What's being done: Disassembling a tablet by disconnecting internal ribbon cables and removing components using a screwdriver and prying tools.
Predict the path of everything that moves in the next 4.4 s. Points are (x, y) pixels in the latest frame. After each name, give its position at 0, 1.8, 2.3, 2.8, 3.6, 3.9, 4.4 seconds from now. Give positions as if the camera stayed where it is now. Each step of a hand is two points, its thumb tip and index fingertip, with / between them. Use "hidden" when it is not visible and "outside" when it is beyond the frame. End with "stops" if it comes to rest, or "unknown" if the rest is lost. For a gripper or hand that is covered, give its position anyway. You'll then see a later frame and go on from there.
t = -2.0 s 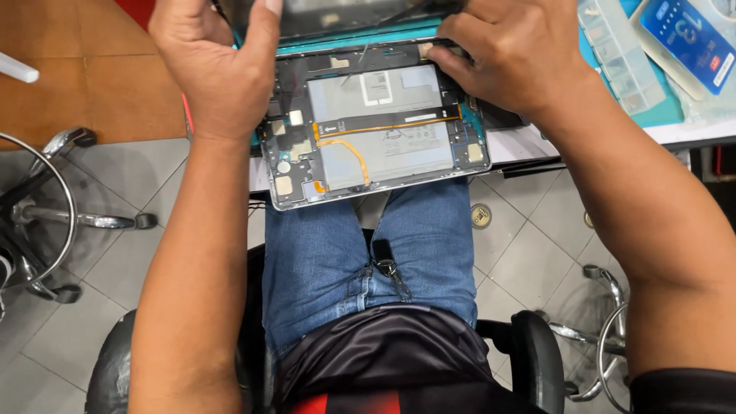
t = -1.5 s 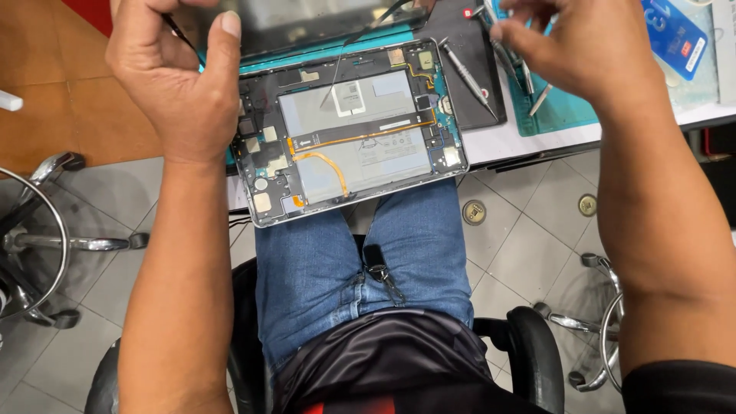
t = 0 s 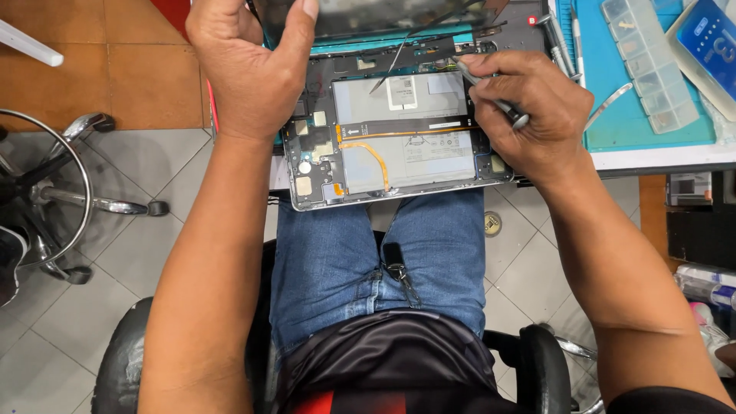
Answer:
opened tablet body: (397, 129) (397, 129) (397, 129) (397, 129) (397, 129) (397, 129) (436, 162)
tablet display panel: (379, 17) hidden hidden (615, 9) outside outside outside
silver precision screwdriver: (492, 94) (522, 42) (515, 47) (549, 131) (576, 91) (587, 74) (587, 74)
black plastic internal cover strip: (385, 63) (385, 63) (385, 63) (385, 63) (385, 63) (385, 63) (374, 131)
right hand: (479, 85)/(483, 97) (524, 36)/(507, 36) (508, 38)/(489, 14) (539, 136)/(519, 117) (580, 100)/(585, 91) (446, 190)/(442, 199) (504, 146)/(490, 153)

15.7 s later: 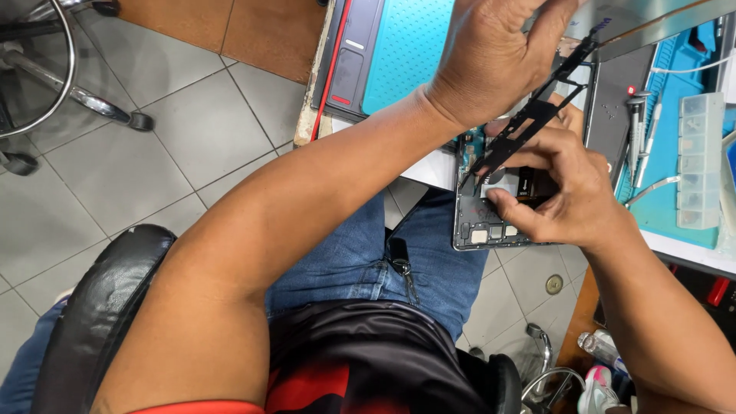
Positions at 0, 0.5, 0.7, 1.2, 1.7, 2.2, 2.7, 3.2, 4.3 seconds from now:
black plastic internal cover strip: hidden hidden hidden (540, 84) (538, 84) (540, 81) (540, 80) (528, 83) (524, 83)
right hand: (490, 192)/(515, 140) (487, 261)/(498, 191) (497, 246)/(479, 196) (500, 246)/(491, 159) (509, 177)/(515, 166) (487, 160)/(494, 146) (492, 189)/(485, 154) (493, 187)/(482, 147) (483, 218)/(484, 150)

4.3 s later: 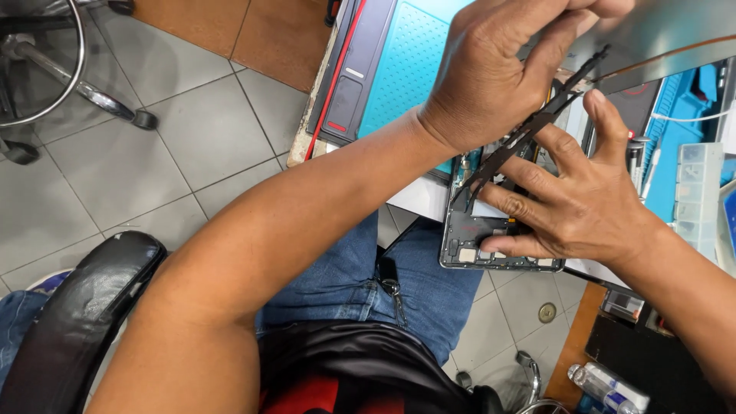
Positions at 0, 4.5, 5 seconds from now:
black plastic internal cover strip: (531, 127) (473, 159) (475, 149)
right hand: (481, 254)/(487, 185) (486, 264)/(492, 229) (452, 271)/(473, 160)

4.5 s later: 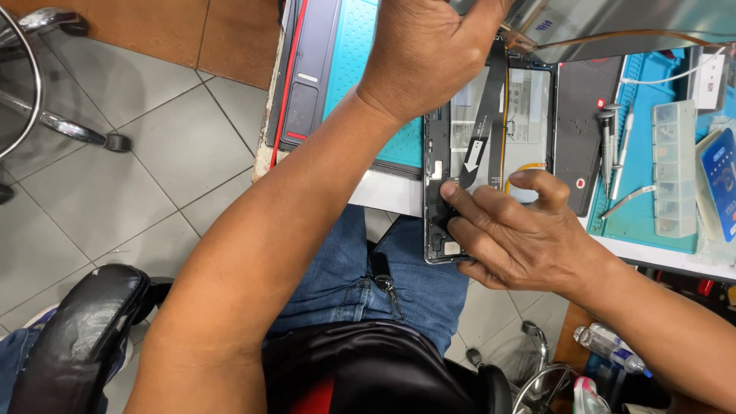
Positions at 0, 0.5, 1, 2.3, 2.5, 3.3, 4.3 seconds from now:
silver precision screwdriver: (606, 147) (606, 147) (606, 147) (613, 150) (615, 153) (698, 147) (732, 151)
black plastic internal cover strip: (437, 155) (437, 146) (445, 138) stops
right hand: (460, 262)/(463, 224) (427, 272)/(433, 159) (448, 287)/(468, 192) (611, 164)/(613, 147) (613, 167)/(627, 132) (680, 147)/outside (695, 147)/outside

